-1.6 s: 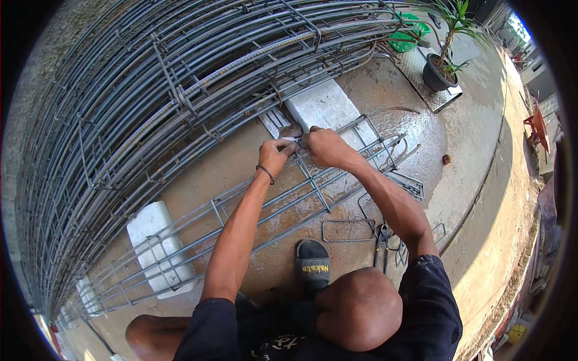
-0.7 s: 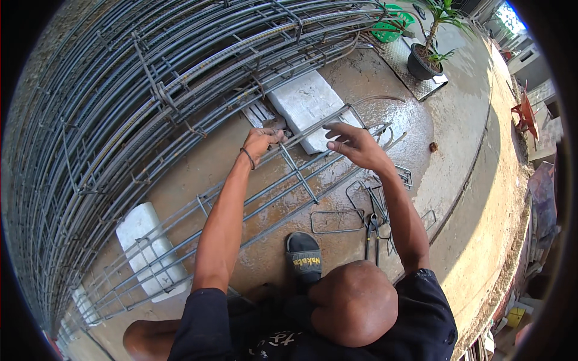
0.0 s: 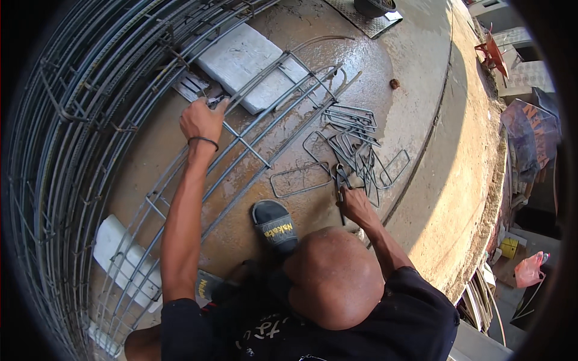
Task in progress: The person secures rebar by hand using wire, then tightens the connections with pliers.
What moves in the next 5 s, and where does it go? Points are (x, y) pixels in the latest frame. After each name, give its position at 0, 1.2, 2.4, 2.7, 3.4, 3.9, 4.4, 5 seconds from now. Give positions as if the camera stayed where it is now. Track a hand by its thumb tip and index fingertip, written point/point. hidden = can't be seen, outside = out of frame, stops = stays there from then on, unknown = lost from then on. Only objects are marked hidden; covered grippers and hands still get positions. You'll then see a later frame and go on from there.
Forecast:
black-handled tying pliers: (342, 188) (363, 202) (226, 77) (225, 75) (230, 70) (229, 74) (240, 53) (223, 57)
left hand: (226, 101)/(209, 101) (228, 108)/(218, 110) (219, 96)/(220, 94) (219, 96)/(219, 93) (217, 97)/(217, 90) (220, 98)/(218, 90) (254, 61)/(244, 72) (242, 68)/(235, 62)
right hand: (340, 201)/(347, 195) (382, 216)/(370, 203) (261, 56)/(227, 59) (256, 55)/(223, 58) (258, 45)/(229, 51) (252, 45)/(238, 43) (243, 50)/(241, 42) (217, 14)/(224, 11)

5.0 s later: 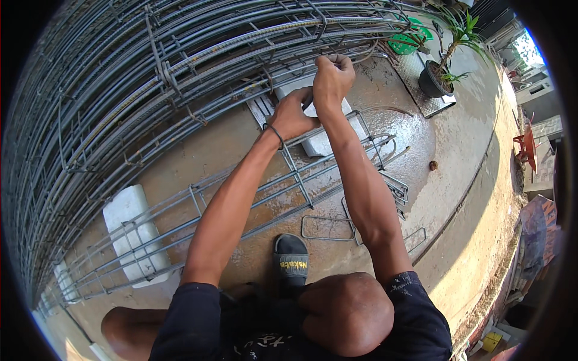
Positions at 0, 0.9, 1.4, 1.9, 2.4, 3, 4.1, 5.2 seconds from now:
black-handled tying pliers: (310, 98) (304, 95) (307, 92) (304, 86) (300, 91) hidden (312, 92) (301, 130)
left hand: (318, 114)/(312, 105) (313, 103)/(302, 83) (316, 104)/(312, 105) (312, 104)/(302, 99) (318, 101)/(312, 104) (323, 109)/(314, 105) (323, 107)/(315, 106) (293, 153)/(275, 151)
right hand: (316, 58)/(321, 58) (312, 48)/(313, 60) (298, 74)/(289, 61) (300, 48)/(311, 63) (295, 69)/(291, 66) (323, 57)/(330, 73) (306, 76)/(327, 58) (327, 114)/(331, 110)

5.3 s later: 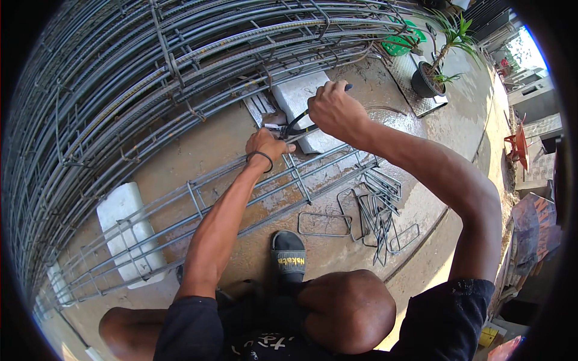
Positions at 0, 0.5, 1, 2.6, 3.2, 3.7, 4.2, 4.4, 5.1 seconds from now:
black-handled tying pliers: (304, 124) (388, 106) (366, 263) (372, 273) stops
thin tie wire: (282, 141) (284, 141) (278, 135) (391, 186) (325, 142) (286, 133) (265, 141) (275, 146) (255, 175)
left hand: (292, 149)/(274, 147) (296, 152)/(279, 144) (280, 137)/(279, 136) (369, 209)/(369, 204) (287, 99)/(298, 107) (241, 87)/(243, 92) (227, 87)/(226, 91) (227, 88)/(226, 90) (229, 99)/(225, 96)
right hand: (325, 111)/(330, 105) (402, 129)/(408, 133) (375, 273)/(376, 275) (438, 151)/(434, 151) (360, 177)/(362, 168) (348, 175)/(337, 163) (357, 173)/(322, 178) (331, 190)/(320, 184) (293, 238)/(289, 242)

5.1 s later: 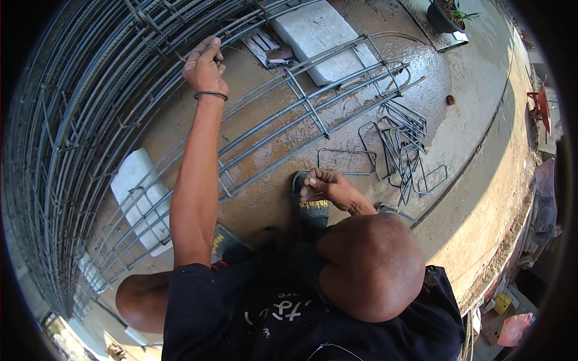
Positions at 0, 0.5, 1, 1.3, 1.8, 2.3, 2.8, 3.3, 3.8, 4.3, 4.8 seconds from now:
thin tie wire: (260, 113) (262, 106) (271, 111) (268, 114) (296, 104) (333, 93) (350, 115) (335, 124) (317, 114) (296, 141) (311, 119)
left hand: (218, 39)/(214, 37) (209, 41)/(203, 35) (197, 66)/(194, 60) (202, 69)/(203, 60) (270, 106)/(274, 97) (311, 77)/(314, 103) (348, 110)/(353, 125) (328, 93)/(338, 77) (281, 59)/(278, 85) (242, 81)/(258, 99) (276, 79)/(294, 75)
right hand: (310, 179)/(307, 183) (322, 170)/(318, 171) (325, 165)/(326, 163) (325, 173)/(324, 166) (431, 147)/(434, 139) (348, 114)/(346, 113) (354, 119)/(353, 114) (345, 135)/(341, 133) (331, 135)/(326, 128) (319, 163)/(312, 164) (332, 151)/(325, 157)

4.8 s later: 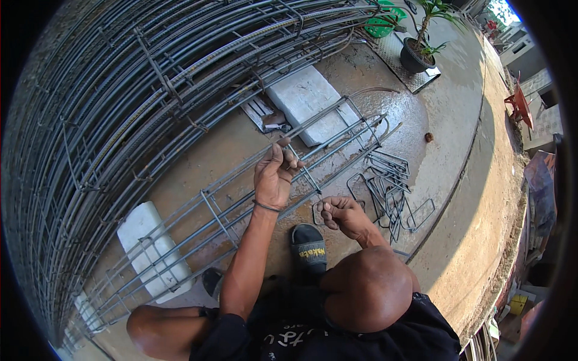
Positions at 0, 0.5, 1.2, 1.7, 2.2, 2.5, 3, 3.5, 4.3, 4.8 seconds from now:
thin tie wire: (305, 179) (293, 180) (305, 178) (302, 178) (307, 155) (294, 136) (281, 138) stops
left hand: (276, 147)/(289, 142) (257, 149)/(266, 153) (273, 140)/(289, 148) (277, 146)/(290, 159) (273, 139)/(288, 142) (267, 131)/(259, 137) (266, 128)/(268, 133) (264, 123)/(268, 129) (265, 121)/(271, 127) (274, 122)/(277, 130)
right hand: (325, 204)/(319, 210) (322, 212)/(316, 200) (329, 202)/(323, 205) (319, 198)/(318, 202) (343, 172)/(331, 162) (336, 139)/(333, 140) (290, 142)/(297, 144) (280, 135)/(294, 142) (285, 142)/(296, 149) (280, 138)/(292, 143)

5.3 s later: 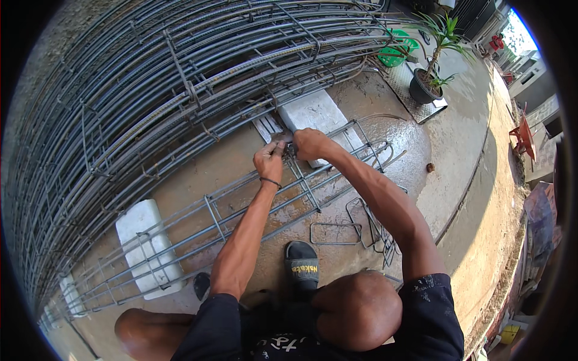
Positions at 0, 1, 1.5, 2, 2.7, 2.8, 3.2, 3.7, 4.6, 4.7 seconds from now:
thin tie wire: (288, 146) (289, 141) (293, 140) (290, 152) (292, 153) (295, 155) (294, 160) (293, 158) (292, 166) (293, 164)
left hand: (281, 143)/(280, 144) (287, 144)/(286, 142) (292, 143)/(292, 144) (280, 136)/(284, 142) (297, 138)/(292, 139) (301, 145)/(296, 144) (297, 151)/(293, 149) (286, 158)/(294, 147) (290, 172)/(287, 172) (293, 166)/(293, 169)
right hand: (296, 155)/(301, 149) (289, 140)/(301, 136) (294, 141)/(291, 135) (305, 160)/(306, 158) (292, 169)/(295, 172) (291, 170)/(294, 171) (293, 174)/(296, 175) (301, 167)/(302, 162) (299, 172)/(287, 170) (300, 171)/(291, 169)

